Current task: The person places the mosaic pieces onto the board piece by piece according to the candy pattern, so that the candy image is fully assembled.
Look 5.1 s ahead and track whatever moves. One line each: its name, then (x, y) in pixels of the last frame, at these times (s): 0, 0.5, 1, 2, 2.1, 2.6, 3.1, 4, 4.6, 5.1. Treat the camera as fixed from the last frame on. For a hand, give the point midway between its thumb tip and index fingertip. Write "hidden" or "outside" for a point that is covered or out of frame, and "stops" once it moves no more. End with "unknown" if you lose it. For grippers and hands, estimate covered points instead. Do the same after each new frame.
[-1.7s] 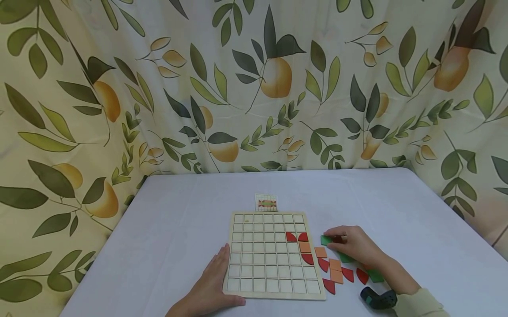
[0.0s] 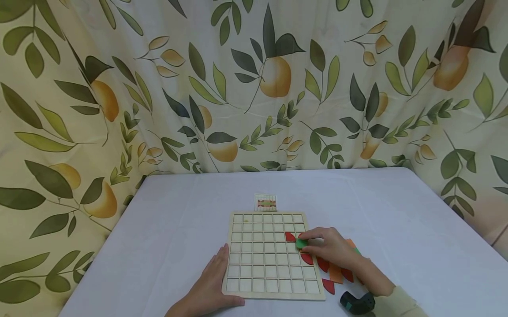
right hand: (308, 244) (303, 246) (301, 246) (301, 247) (301, 247) (300, 247) (300, 247) (317, 241) (334, 240) (340, 241)

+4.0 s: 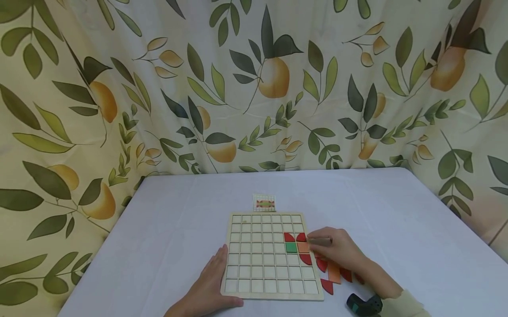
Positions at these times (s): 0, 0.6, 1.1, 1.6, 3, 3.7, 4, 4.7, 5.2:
red quarter-circle tile: (336, 240) (336, 240) (336, 240) (334, 240) (329, 242) (318, 244) (309, 248) (299, 253) (295, 256)
right hand: (315, 241) (332, 240) (339, 241) (337, 241) (332, 240) (323, 243) (314, 248) (304, 254) (301, 256)

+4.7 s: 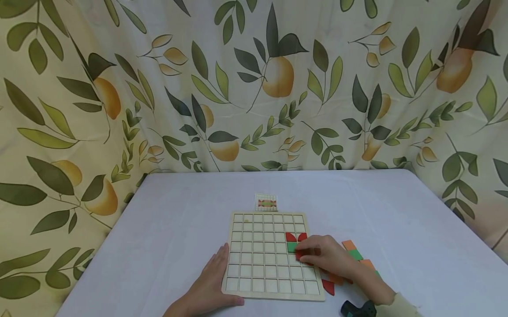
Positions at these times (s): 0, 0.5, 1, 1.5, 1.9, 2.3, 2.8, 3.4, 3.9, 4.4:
right hand: (305, 254) (302, 256) (301, 258) (302, 257) (303, 257) (303, 257) (302, 257) (313, 253) (330, 249) (327, 252)

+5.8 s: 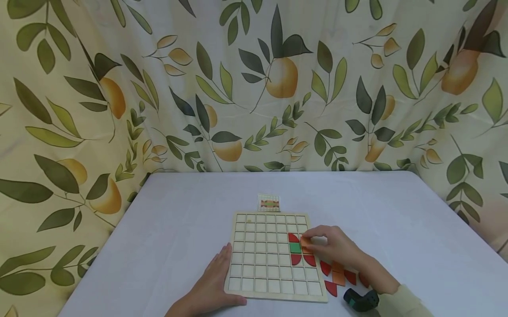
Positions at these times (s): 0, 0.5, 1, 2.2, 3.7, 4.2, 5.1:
orange square tile: (306, 241) (294, 238) (287, 237) (283, 236) stops
right hand: (311, 241) (300, 237) (293, 236) (289, 237) (323, 241) (343, 253) (353, 260)

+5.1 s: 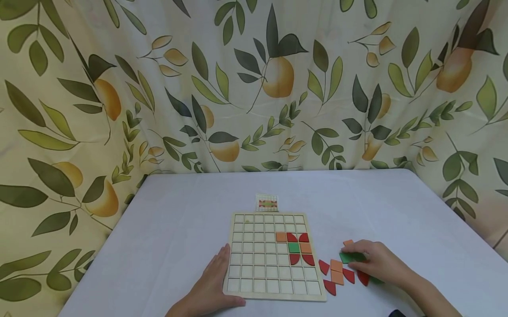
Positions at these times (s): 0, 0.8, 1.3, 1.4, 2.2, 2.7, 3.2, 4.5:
green square tile: (345, 257) (345, 257) (335, 253) (334, 251) (316, 248) (309, 247) (298, 247) (286, 245)
right hand: (351, 259) (350, 258) (341, 253) (339, 251) (322, 248) (314, 247) (305, 246) (292, 244)

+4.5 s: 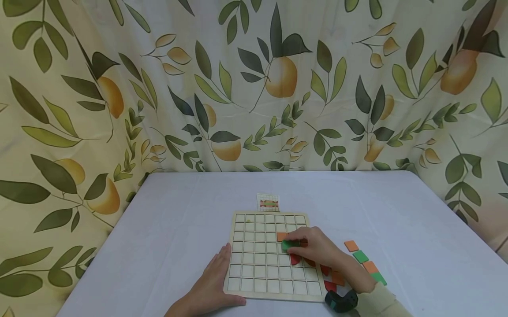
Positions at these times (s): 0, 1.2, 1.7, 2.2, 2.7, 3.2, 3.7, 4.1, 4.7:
right hand: (293, 244) (290, 246) (290, 248) (290, 248) (290, 248) (290, 248) (301, 242) (312, 244) (334, 243)

